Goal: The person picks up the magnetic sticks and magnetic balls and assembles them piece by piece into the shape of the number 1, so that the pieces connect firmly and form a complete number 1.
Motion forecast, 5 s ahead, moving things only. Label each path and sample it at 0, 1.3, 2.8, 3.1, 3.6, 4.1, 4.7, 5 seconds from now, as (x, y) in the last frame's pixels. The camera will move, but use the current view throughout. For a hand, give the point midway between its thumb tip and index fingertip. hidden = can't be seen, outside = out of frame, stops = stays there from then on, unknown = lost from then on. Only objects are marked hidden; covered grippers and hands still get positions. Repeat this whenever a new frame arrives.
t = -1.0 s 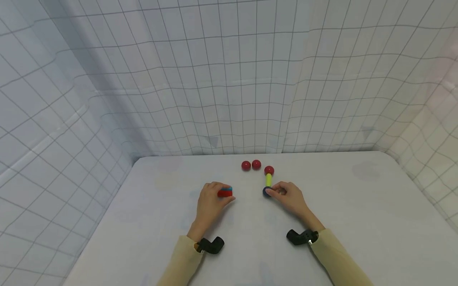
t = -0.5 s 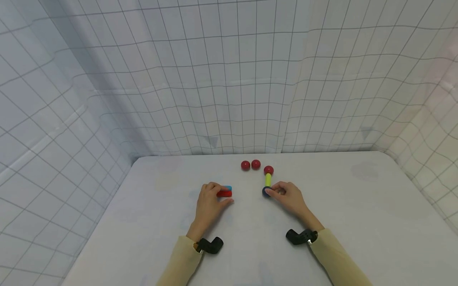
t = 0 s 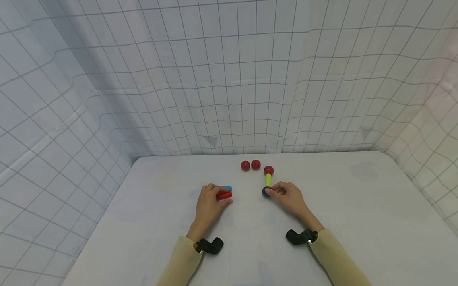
red magnetic stick: (224, 195) (224, 198) (234, 204) (238, 204) (247, 208) (252, 207) (259, 209) (261, 208)
left hand: (222, 196) (221, 198) (229, 206) (233, 206) (241, 207) (247, 206) (253, 206) (254, 205)

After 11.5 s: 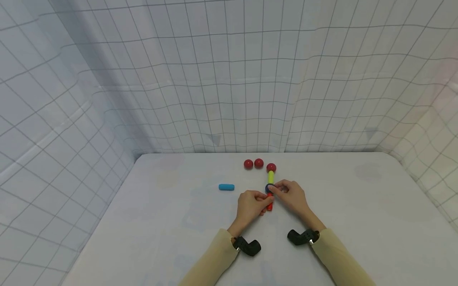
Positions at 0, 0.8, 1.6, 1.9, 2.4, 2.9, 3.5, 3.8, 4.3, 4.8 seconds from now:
left hand: (264, 198) (264, 198) (263, 197) (263, 197) (262, 197) (250, 190) (241, 177) (241, 170) (242, 163) (244, 163)

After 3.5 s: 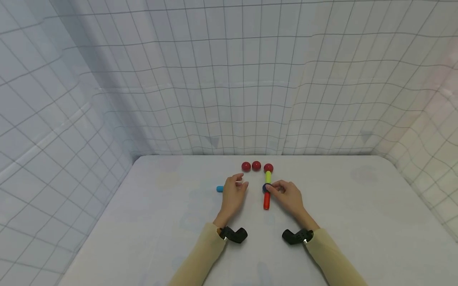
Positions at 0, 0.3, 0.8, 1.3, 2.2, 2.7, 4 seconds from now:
red magnetic ball: (246, 167) (246, 167) (246, 167) (247, 167) (246, 167) (245, 170) (249, 179)
left hand: (239, 178) (239, 172) (240, 165) (241, 165) (241, 167) (240, 168) (247, 178)

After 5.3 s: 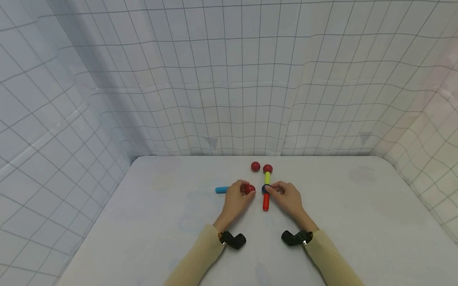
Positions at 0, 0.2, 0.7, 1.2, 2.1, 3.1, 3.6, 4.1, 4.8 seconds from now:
red magnetic ball: (250, 189) (251, 191) (252, 197) (254, 201) (257, 208) (258, 209) (259, 210) stops
left hand: (244, 188) (245, 190) (247, 196) (248, 201) (250, 208) (252, 210) stops

